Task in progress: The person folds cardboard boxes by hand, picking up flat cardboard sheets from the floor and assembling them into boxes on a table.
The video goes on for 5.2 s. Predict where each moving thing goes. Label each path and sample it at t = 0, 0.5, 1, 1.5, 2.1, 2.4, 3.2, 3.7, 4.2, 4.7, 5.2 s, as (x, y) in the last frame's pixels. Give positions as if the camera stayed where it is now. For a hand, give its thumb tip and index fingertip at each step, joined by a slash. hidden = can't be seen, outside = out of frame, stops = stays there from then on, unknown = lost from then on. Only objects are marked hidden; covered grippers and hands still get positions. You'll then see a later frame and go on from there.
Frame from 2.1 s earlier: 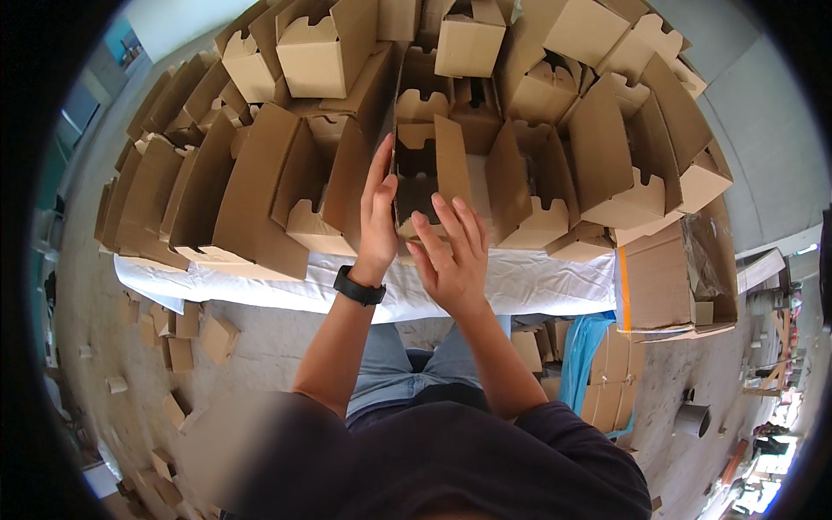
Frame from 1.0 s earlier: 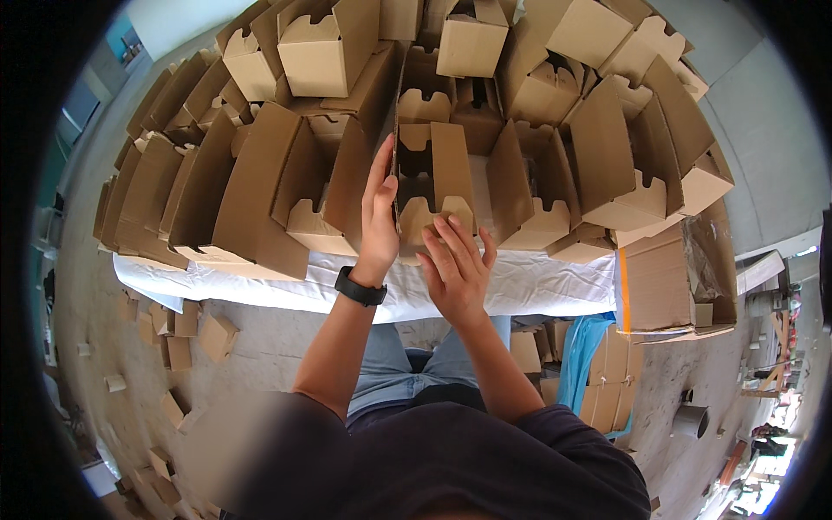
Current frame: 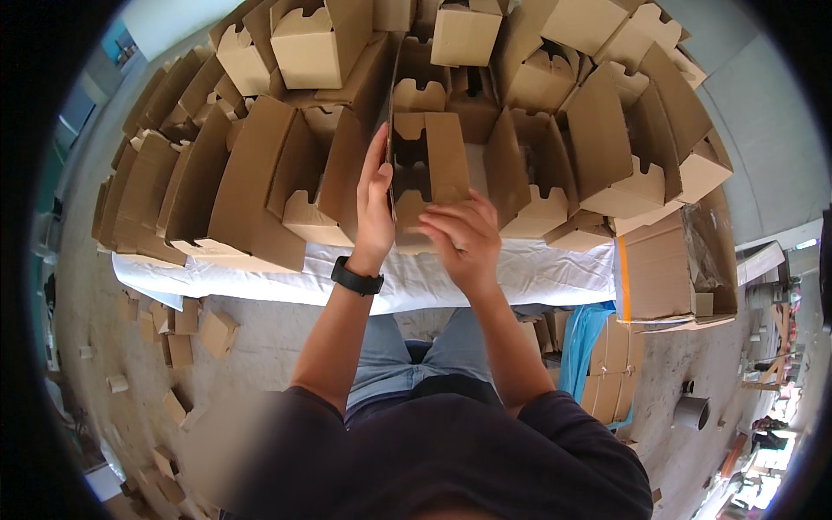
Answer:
left hand: (381, 161)/(387, 125) (383, 162)/(385, 128) (382, 163)/(384, 126) (381, 162)/(385, 128) (383, 163)/(385, 126) (382, 164)/(382, 127) (378, 161)/(383, 126) (380, 161)/(384, 126) (402, 163)/(391, 127) (415, 147)/(389, 121) (418, 127)/(401, 109)
right hand: (423, 230)/(427, 213) (455, 210)/(469, 184) (452, 189)/(464, 179) (448, 194)/(461, 181) (412, 236)/(419, 214) (410, 238)/(419, 221) (420, 233)/(424, 222) (435, 232)/(436, 224) (427, 237)/(422, 225) (434, 235)/(420, 223) (437, 237)/(427, 227)

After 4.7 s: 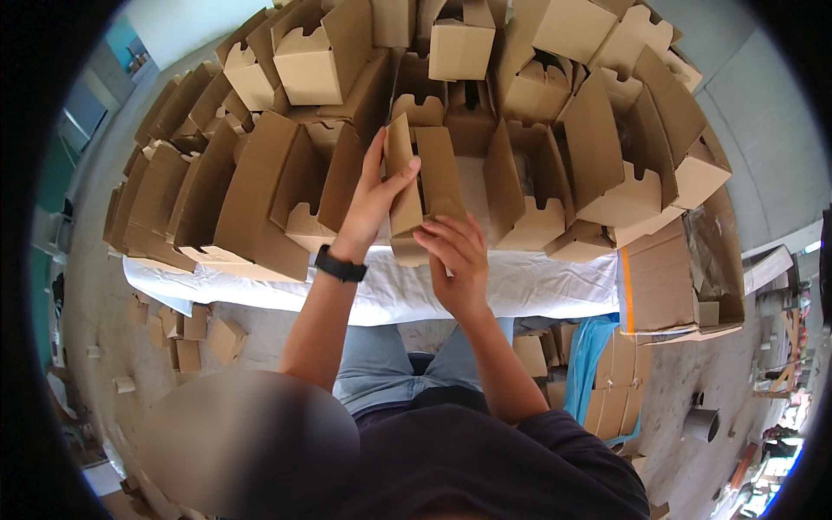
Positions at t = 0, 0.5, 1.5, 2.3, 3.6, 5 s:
brown cardboard box: (426, 191) (427, 190) (428, 188) (428, 193) (428, 193) (421, 209)
left hand: (412, 160)/(390, 135) (417, 140)/(402, 123) (419, 140)/(404, 124) (418, 140)/(403, 123) (417, 143)/(403, 125) (371, 253)/(342, 227)
right hand: (432, 246)/(418, 233) (435, 248)/(424, 237) (391, 248)/(391, 227) (439, 241)/(468, 210) (469, 220)/(468, 204) (475, 251)/(482, 222)

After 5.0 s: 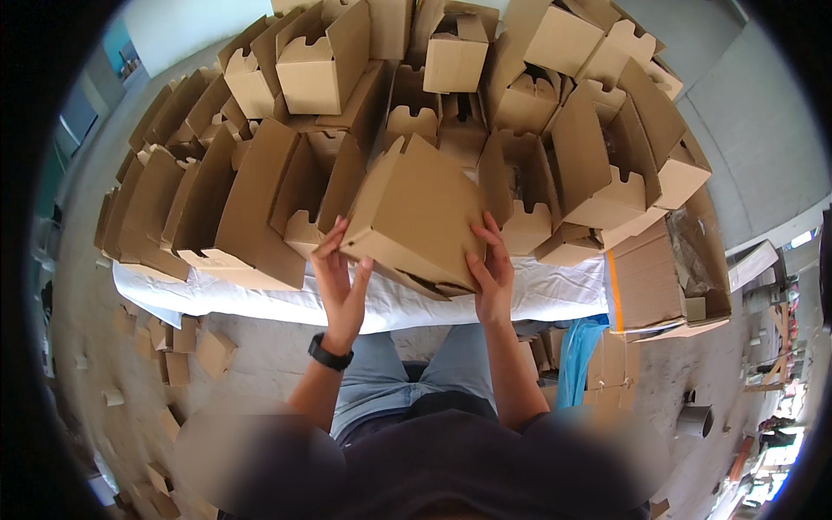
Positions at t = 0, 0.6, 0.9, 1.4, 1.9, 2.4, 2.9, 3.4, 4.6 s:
brown cardboard box: (416, 216) (414, 252) (410, 260) (410, 251) (409, 251) (418, 235) stops
left hand: (368, 259)/(340, 233) (370, 318)/(343, 280) (364, 320)/(344, 288) (376, 306)/(354, 279) (380, 306)/(358, 278) (381, 281)/(352, 248) (379, 278)/(366, 263) (378, 286)/(367, 266) (413, 296)/(394, 233)
right hand: (468, 256)/(474, 228) (453, 273)/(478, 240) (443, 284)/(454, 260) (445, 285)/(470, 241) (447, 300)/(470, 254) (461, 279)/(496, 233) (459, 272)/(462, 264) (460, 280)/(464, 277) (439, 252)/(468, 204)

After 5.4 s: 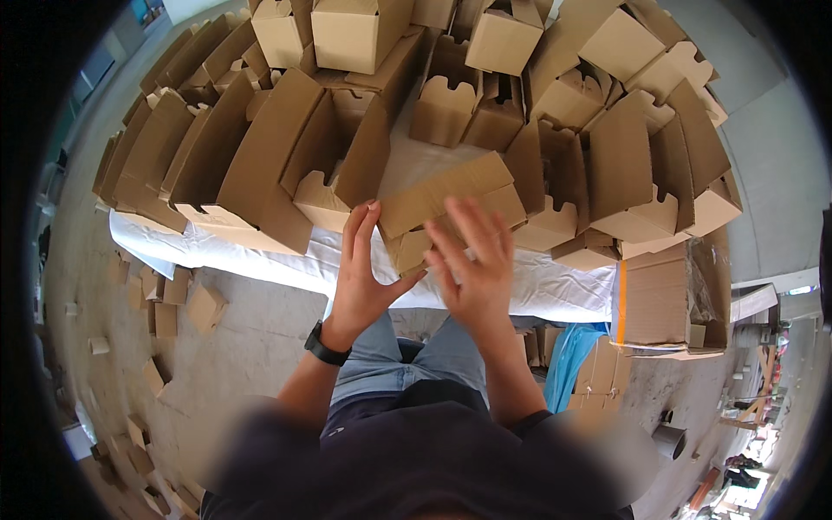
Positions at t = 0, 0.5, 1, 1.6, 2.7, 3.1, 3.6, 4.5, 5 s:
brown cardboard box: (449, 211) (447, 209) (441, 186) (460, 272) (449, 223) (438, 229) (433, 238) (438, 242) (443, 251)
left hand: (415, 271)/(378, 203) (411, 266)/(376, 201) (348, 242)/(413, 227) (377, 267)/(429, 267) (365, 256)/(390, 247) (357, 253)/(377, 238) (372, 274)/(357, 240) (388, 285)/(368, 238) (387, 298)/(362, 241)
right hand: (431, 255)/(433, 224) (405, 273)/(407, 235) (554, 295)/(584, 240) (566, 239)/(545, 199) (521, 263)/(508, 240) (505, 273)/(497, 253) (500, 280)/(519, 238) (477, 292)/(490, 267) (489, 299)/(506, 296)

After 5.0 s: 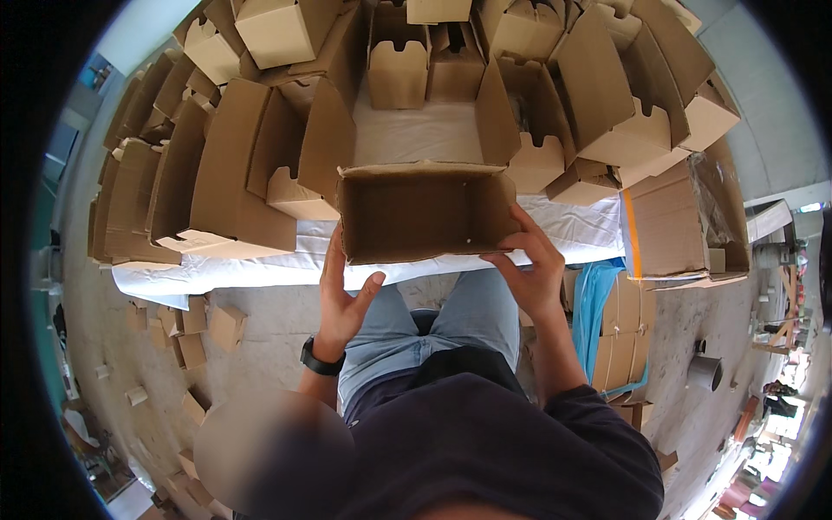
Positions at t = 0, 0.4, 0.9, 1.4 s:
brown cardboard box: (426, 213) (404, 207) (393, 189) (417, 202)
left hand: (381, 274)/(344, 223) (381, 291)/(308, 210) (410, 258)/(346, 181) (400, 250)/(382, 191)
right hand: (486, 253)/(502, 247) (492, 236)/(481, 230) (464, 245)/(481, 220) (401, 205)/(455, 134)

